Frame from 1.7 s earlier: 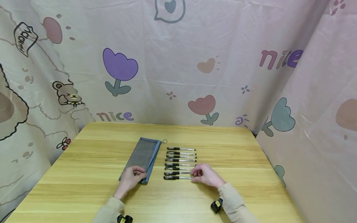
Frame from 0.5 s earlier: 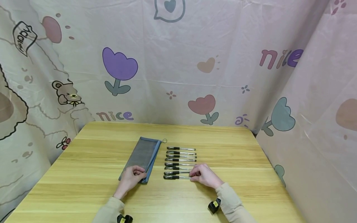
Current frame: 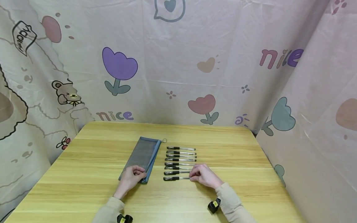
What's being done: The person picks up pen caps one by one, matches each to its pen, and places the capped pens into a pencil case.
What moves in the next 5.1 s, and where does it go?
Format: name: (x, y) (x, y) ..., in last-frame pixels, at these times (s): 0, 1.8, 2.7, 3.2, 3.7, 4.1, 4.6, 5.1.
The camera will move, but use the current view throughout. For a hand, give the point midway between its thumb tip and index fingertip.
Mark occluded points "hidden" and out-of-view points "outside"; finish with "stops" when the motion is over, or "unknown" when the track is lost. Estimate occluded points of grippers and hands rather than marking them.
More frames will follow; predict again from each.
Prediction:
clear pen with black cap: (178, 178) (181, 169) (183, 158) (181, 156) (178, 154) (173, 154) (166, 155) (159, 154)
right hand: (186, 181) (188, 179) (183, 171) (178, 166) (173, 163) (168, 159) (160, 160) (153, 160)

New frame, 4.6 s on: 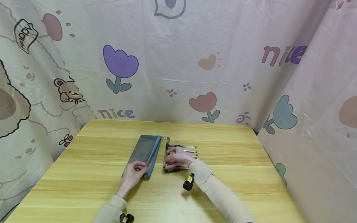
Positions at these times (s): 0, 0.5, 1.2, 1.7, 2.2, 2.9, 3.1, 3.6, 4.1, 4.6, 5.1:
clear pen with black cap: (166, 152) (160, 152) (152, 153) (146, 153) (140, 152) stops
right hand: (161, 158) (154, 158) (146, 159) (143, 160) (147, 159) (166, 165) (171, 167) (184, 169) (184, 171) stops

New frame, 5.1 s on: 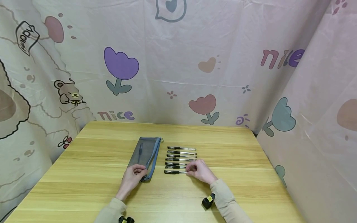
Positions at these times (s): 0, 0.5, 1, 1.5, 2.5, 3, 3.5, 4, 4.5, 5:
clear pen with black cap: (180, 172) (180, 172) (179, 170) (178, 167) (174, 159) (163, 156) (156, 155) (149, 154) (142, 155) (142, 155)
right hand: (182, 175) (182, 175) (181, 175) (180, 173) (169, 164) (158, 159) (149, 159) (145, 161) (144, 163) (159, 169)

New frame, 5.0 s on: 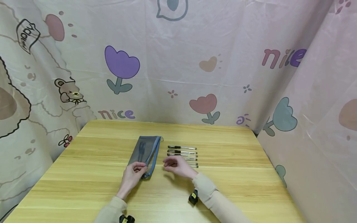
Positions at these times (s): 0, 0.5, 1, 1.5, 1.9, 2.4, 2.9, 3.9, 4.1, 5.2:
clear pen with black cap: (182, 166) (182, 166) (182, 166) (182, 166) (181, 166) (181, 167) (181, 166) (175, 157) (175, 155) (163, 153)
right hand: (160, 168) (178, 169) (181, 171) (182, 171) (182, 170) (181, 170) (181, 169) (174, 163) (172, 161) (158, 156)

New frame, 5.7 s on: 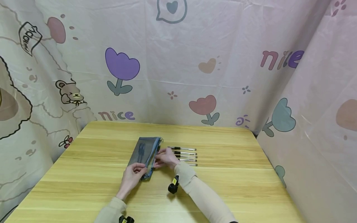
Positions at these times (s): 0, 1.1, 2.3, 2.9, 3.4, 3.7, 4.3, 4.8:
clear pen with black cap: (156, 155) (146, 154) hidden hidden hidden hidden hidden hidden
right hand: (151, 157) (146, 159) (176, 165) (181, 166) stops

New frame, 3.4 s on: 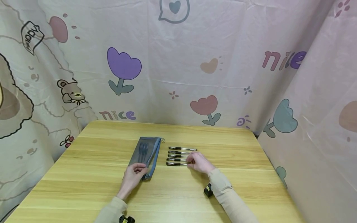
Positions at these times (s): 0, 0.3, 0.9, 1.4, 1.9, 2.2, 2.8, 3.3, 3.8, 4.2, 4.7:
clear pen with black cap: (182, 164) (182, 164) (182, 164) (181, 161) (178, 157) (176, 155) (170, 155) (162, 156) (154, 155) (151, 155) (148, 155)
right hand: (183, 167) (183, 167) (184, 167) (182, 166) (178, 163) (173, 161) (166, 160) (156, 160) (148, 160) (147, 161) (152, 162)

